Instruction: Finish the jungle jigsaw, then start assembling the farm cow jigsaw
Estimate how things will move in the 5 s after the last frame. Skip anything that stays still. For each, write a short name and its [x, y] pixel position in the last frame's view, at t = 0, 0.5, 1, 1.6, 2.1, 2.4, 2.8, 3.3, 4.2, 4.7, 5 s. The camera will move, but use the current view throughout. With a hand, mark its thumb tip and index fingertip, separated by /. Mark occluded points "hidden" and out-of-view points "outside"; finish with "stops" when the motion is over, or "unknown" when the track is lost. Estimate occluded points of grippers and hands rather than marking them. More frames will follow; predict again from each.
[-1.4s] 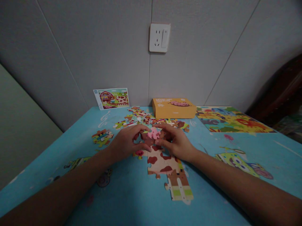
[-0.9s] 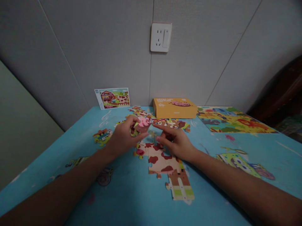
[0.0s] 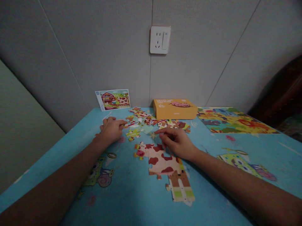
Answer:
green puzzle piece: [134, 134] [134, 134] [133, 131] [150, 132] [146, 131] [142, 135] stops
left hand: [123, 125]/[126, 122] [138, 137]/[132, 132] [137, 134]/[132, 130] [147, 132]/[147, 127] [141, 127]/[143, 124] [139, 131]/[141, 129] [138, 133]/[139, 135] [140, 135]/[140, 136] [140, 140]/[140, 141] stops
right hand: [159, 136]/[154, 135] [160, 136]/[154, 135] [160, 136]/[155, 136] [155, 134]/[157, 138] [155, 135]/[158, 141] [155, 136]/[155, 141] [155, 139]/[155, 143] [151, 151]/[148, 146] [151, 151]/[145, 148] [151, 152]/[145, 148] [153, 149]/[149, 148]

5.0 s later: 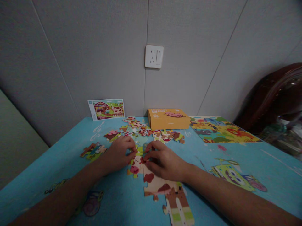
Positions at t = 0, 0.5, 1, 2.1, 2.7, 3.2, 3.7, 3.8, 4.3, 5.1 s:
green puzzle piece: [139, 150] [138, 154] [137, 156] stops
pale yellow-green puzzle piece: hidden [158, 138] [158, 138] [158, 139] [151, 144] [149, 147] [149, 146] [150, 146] [163, 135] hidden
left hand: [133, 152]/[134, 154] [139, 162]/[144, 154] [139, 163]/[144, 155] [132, 141]/[132, 137] [143, 164]/[146, 152] [143, 168]/[148, 154] [143, 168]/[148, 154] [143, 167]/[148, 152] [143, 161]/[143, 148] [142, 154]/[139, 145]
right hand: [148, 164]/[144, 163] [153, 158]/[153, 159] [154, 161]/[154, 163] [161, 144]/[160, 145] [159, 149]/[155, 146] [157, 150]/[151, 146] [155, 149]/[152, 146] [156, 149]/[152, 146] [168, 137]/[165, 136] [153, 148]/[149, 143]

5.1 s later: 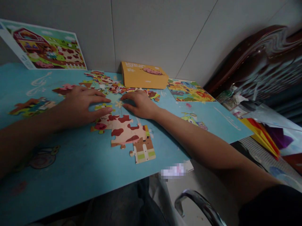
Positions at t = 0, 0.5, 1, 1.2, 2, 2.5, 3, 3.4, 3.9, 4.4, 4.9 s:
pink pig puzzle piece: [65, 90] [65, 90] [65, 90] [65, 90] [65, 90] [65, 90] [65, 90] [71, 89] [84, 85] [92, 83] hidden
left hand: [110, 109]/[109, 103] [113, 113]/[113, 105] [112, 119]/[116, 108] [112, 120]/[117, 107] [112, 120]/[116, 111] [112, 120]/[115, 112] [112, 121]/[116, 114] [77, 87]/[72, 83] [87, 89]/[77, 79] [91, 89]/[89, 84] [87, 96]/[96, 94]
right hand: [125, 105]/[121, 100] [124, 105]/[121, 100] [121, 107]/[120, 99] [121, 108]/[121, 99] [123, 108]/[121, 99] [143, 93]/[138, 89] [144, 94]/[144, 90] [142, 93]/[139, 90] [138, 93]/[136, 94] [137, 93]/[135, 94] [138, 96]/[135, 96]

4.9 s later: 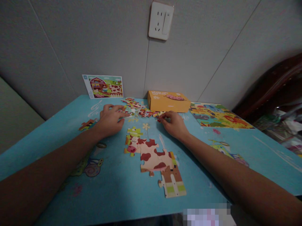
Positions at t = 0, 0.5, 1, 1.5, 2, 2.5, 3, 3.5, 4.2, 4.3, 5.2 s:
pale yellow-green puzzle piece: hidden hidden hidden hidden hidden hidden [154, 121] [149, 126] hidden hidden hidden
red and white striped puzzle piece: [127, 114] [128, 114] [125, 119] [118, 116] hidden hidden hidden hidden hidden hidden hidden
left hand: [123, 118]/[129, 116] [129, 124]/[129, 115] [128, 123]/[129, 114] [119, 117]/[119, 109] [132, 122]/[132, 114] [131, 122]/[130, 115] [130, 122]/[129, 112] [132, 123]/[133, 117] [129, 120]/[133, 119] [126, 119]/[131, 118] [123, 119]/[130, 117]
right hand: [163, 120]/[159, 119] [162, 119]/[159, 119] [162, 120]/[159, 119] [162, 120]/[159, 120] [162, 120]/[158, 121] [163, 120]/[159, 120] [156, 124]/[154, 119] [153, 129]/[147, 121] [153, 127]/[148, 121] [153, 127]/[148, 125] [130, 105]/[136, 103]

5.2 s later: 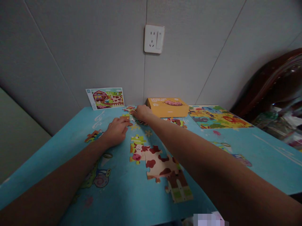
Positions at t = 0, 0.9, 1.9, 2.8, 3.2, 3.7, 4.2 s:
cow-spotted puzzle piece: hidden [165, 120] [146, 131] [148, 132] [147, 131] [156, 132] [153, 135]
left hand: [126, 128]/[132, 126] [127, 129]/[132, 125] [140, 128]/[146, 124] [141, 132]/[142, 125] [142, 132]/[141, 132] [145, 153]/[148, 144] [137, 144]/[143, 147]
right hand: [131, 113]/[136, 111] [170, 118]/[171, 115] [149, 131]/[149, 131] [151, 129]/[154, 136] [150, 130]/[152, 134] [156, 127]/[159, 129] [154, 130]/[157, 133]

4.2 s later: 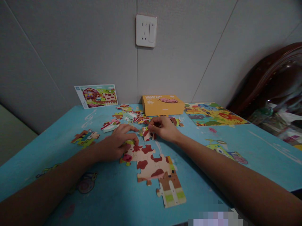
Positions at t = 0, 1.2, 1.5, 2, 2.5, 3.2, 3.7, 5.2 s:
cow-spotted puzzle piece: [147, 134] [142, 135] [144, 138] [154, 149] [154, 146] [154, 147] stops
left hand: [129, 144]/[136, 147] [136, 136]/[134, 137] [136, 135]/[135, 140] [135, 149]/[137, 147] [136, 148]/[138, 147] [136, 149]/[138, 147] [136, 146]/[138, 147] [129, 133]/[127, 137]
right hand: [148, 128]/[151, 132] [147, 135]/[141, 123] [145, 137]/[147, 135] [154, 150]/[159, 144] [155, 146]/[158, 142] [156, 148]/[160, 142] [153, 140]/[158, 139] [151, 147]/[159, 146]

